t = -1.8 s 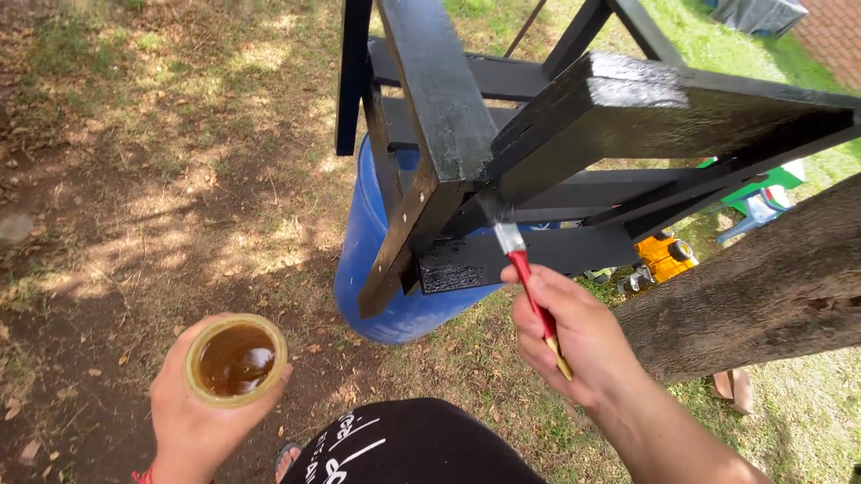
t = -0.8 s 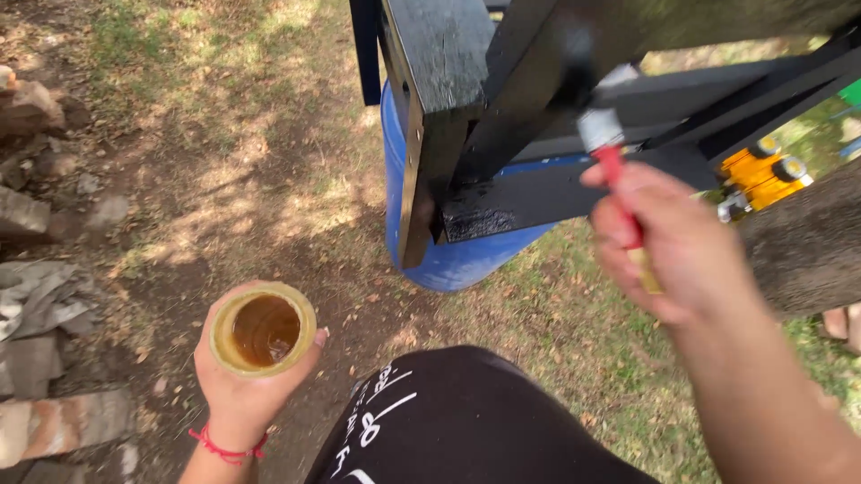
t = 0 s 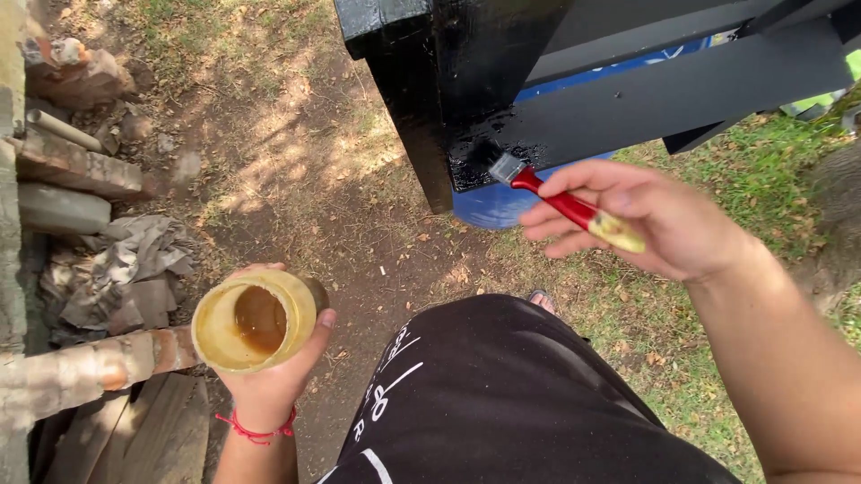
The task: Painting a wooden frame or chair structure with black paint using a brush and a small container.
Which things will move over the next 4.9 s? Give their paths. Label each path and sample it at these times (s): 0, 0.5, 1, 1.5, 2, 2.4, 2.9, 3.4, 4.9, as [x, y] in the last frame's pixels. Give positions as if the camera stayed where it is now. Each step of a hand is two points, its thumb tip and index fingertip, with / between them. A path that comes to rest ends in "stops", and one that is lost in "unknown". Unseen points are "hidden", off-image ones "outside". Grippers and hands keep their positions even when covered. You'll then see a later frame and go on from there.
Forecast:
red-handled paintbrush: [554, 196] [566, 141] [505, 146] [506, 151] [516, 131] [498, 147] [495, 127] [526, 114] [530, 136]
small jar of amber varnish: [256, 320] [245, 342] [277, 346] [303, 347] [291, 351] [298, 342] [287, 337] [284, 317] [291, 306]
left hand: [326, 315]/[259, 274] [326, 329]/[255, 296] [351, 326]/[289, 294] [371, 326]/[308, 293] [365, 333]/[292, 296] [368, 326]/[306, 289] [362, 322]/[296, 280] [362, 310]/[300, 262] [365, 300]/[304, 254]
right hand: [588, 202]/[540, 195] [569, 140]/[554, 136] [516, 140]/[497, 139] [518, 138]/[494, 141] [514, 137]/[498, 122] [496, 149]/[479, 144] [503, 118]/[486, 122] [535, 99]/[515, 110] [528, 132]/[510, 129]

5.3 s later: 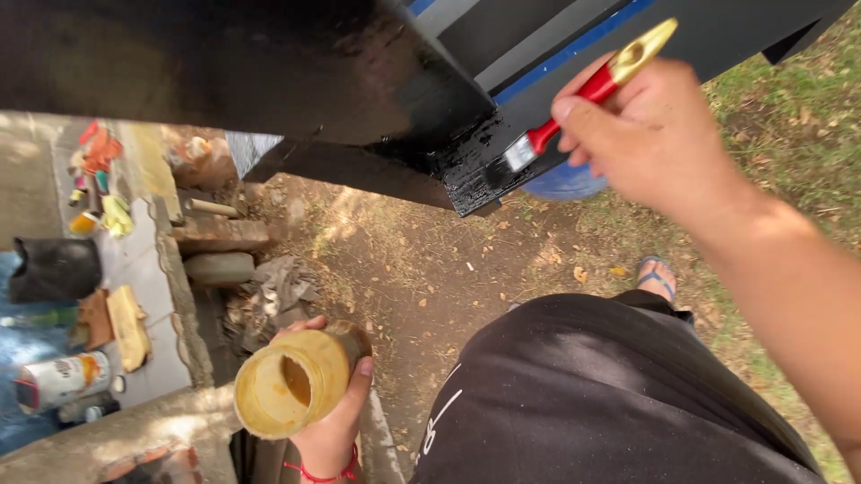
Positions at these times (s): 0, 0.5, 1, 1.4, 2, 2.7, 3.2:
red-handled paintbrush: [572, 110] [519, 141] [519, 127] [516, 135] [526, 121] [532, 174] [490, 156]
small jar of amber varnish: [297, 380] [285, 374] [286, 365] [292, 351] [291, 341] [294, 324] [293, 314]
left hand: [366, 355]/[303, 330] [352, 357]/[289, 330] [347, 353]/[297, 325] [342, 348]/[297, 314] [337, 342]/[291, 301] [334, 333]/[291, 286] [334, 322]/[288, 279]
right hand: [555, 106]/[553, 120] [507, 132]/[516, 140] [513, 119]/[522, 140] [512, 125]/[512, 137] [524, 114]/[520, 131] [528, 190]/[515, 181] [491, 178]/[487, 169]

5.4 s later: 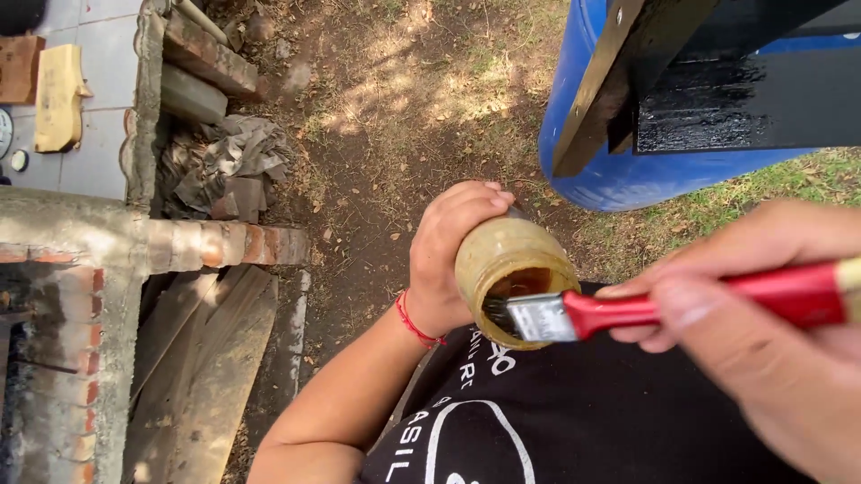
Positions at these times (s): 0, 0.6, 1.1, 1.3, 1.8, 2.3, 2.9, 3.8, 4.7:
red-handled paintbrush: [673, 308] outside [741, 137] [728, 129] [837, 85] [727, 108] [738, 89] [740, 99] [761, 116]
small jar of amber varnish: [515, 278] [532, 247] [496, 254] [494, 255] [495, 248] [496, 250] [470, 257] [512, 238] [596, 275]
left hand: [521, 274]/[503, 210] [576, 272]/[541, 196] [549, 262]/[505, 194] [545, 261]/[506, 195] [545, 255]/[514, 189] [551, 254]/[510, 192] [531, 261]/[485, 194] [574, 243]/[523, 173] [642, 264]/[581, 197]
right hand: [683, 276]/[653, 260] outside [728, 146]/[730, 134] [718, 129]/[711, 121] [824, 107]/[846, 84] [715, 118]/[716, 105] [745, 73]/[740, 70] [747, 83]/[739, 86] [747, 129]/[750, 127]

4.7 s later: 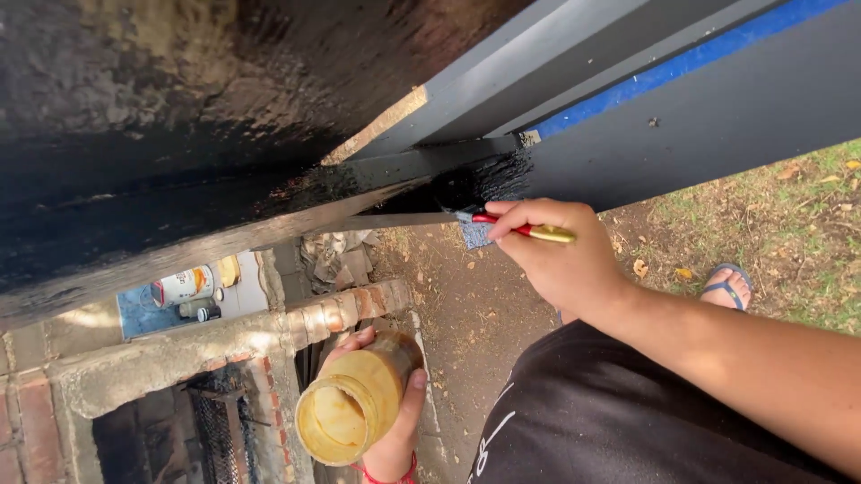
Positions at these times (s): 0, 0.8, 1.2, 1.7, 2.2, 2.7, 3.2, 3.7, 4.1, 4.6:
red-handled paintbrush: [500, 222] [470, 232] [483, 279] [437, 272] [469, 269] [485, 208] [443, 257] [485, 255] [474, 256] [516, 212]
small jar of amber varnish: [355, 399] [351, 402] [336, 377] [318, 357] [317, 344] [321, 333] [314, 328] stops
left hand: [419, 371]/[354, 341] [415, 368]/[349, 343] [394, 355]/[331, 325] [366, 350]/[315, 319] [352, 353]/[310, 313] [348, 347]/[316, 304] [332, 353]/[313, 299] [324, 347]/[309, 297] stops
right hand: [496, 234]/[487, 238] [467, 250]/[461, 256] [484, 307]/[474, 313] [446, 298]/[433, 290] [473, 284]/[453, 272] [478, 211]/[480, 209] [444, 269]/[443, 258] [487, 268]/[475, 265] [476, 257]/[463, 258] [518, 219]/[503, 220]

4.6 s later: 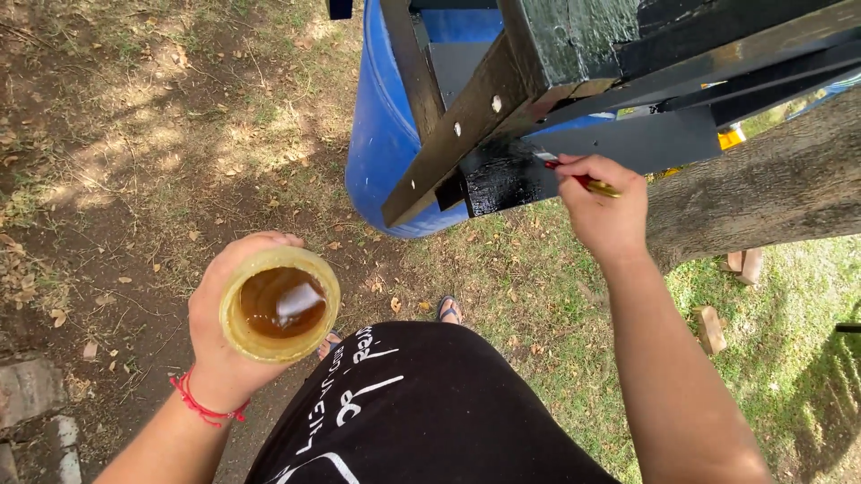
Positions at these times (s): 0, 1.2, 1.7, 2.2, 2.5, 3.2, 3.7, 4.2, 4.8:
red-handled paintbrush: [568, 171] [539, 155] [597, 221] [594, 240] [645, 289] [687, 260] [680, 224] [689, 226] [740, 274]
small jar of amber varnish: [281, 304] [274, 315] [290, 322] [327, 332] [388, 335] [625, 316] [626, 335] [606, 310] [534, 312]
left hand: [329, 332]/[283, 250] [324, 346]/[276, 264] [340, 339]/[298, 265] [372, 353]/[342, 279] [437, 358]/[405, 287] [660, 330]/[613, 272] [653, 325]/[621, 296] [631, 310]/[602, 271] [563, 326]/[539, 275]
right hand: [558, 180]/[550, 178] [543, 145]/[544, 145] [588, 224]/[584, 219] [598, 249]/[600, 246] [661, 291]/[659, 281] [690, 268]/[692, 256] [689, 244]/[680, 227] [699, 253]/[684, 240] [735, 318]/[717, 293]

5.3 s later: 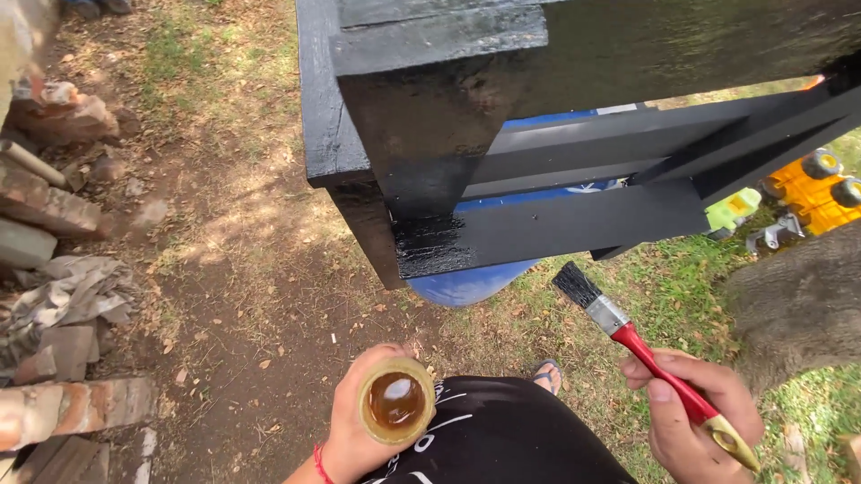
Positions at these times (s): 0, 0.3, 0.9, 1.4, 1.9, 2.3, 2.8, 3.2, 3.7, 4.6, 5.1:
red-handled paintbrush: [651, 363] [699, 325] [722, 283] [703, 349] [696, 331] [683, 324] [662, 258] [665, 262] [630, 196] [536, 217] [546, 215]
small jar of amber varnish: [396, 399] [447, 379] [589, 347] [541, 323] [543, 311] [542, 309] [541, 295] [540, 286] [498, 306] [439, 330] [428, 333]
left hand: [434, 414]/[405, 358] [491, 385]/[445, 337] [621, 354]/[571, 309] [561, 326]/[523, 279] [546, 303]/[514, 263] [542, 304]/[510, 261] [549, 297]/[513, 254] [553, 291]/[513, 248] [527, 311]/[482, 268] [474, 330]/[429, 288] [467, 331]/[420, 294]
right hand: [654, 383]/[664, 361] [693, 341]/[708, 318] [758, 297]/[730, 294] [768, 328]/[721, 344] [663, 350]/[651, 309] [649, 350]/[638, 307] [739, 217]/[711, 240] [709, 219]/[698, 249] [651, 192]/[637, 187] [535, 211]/[536, 217] [548, 209]/[546, 215]

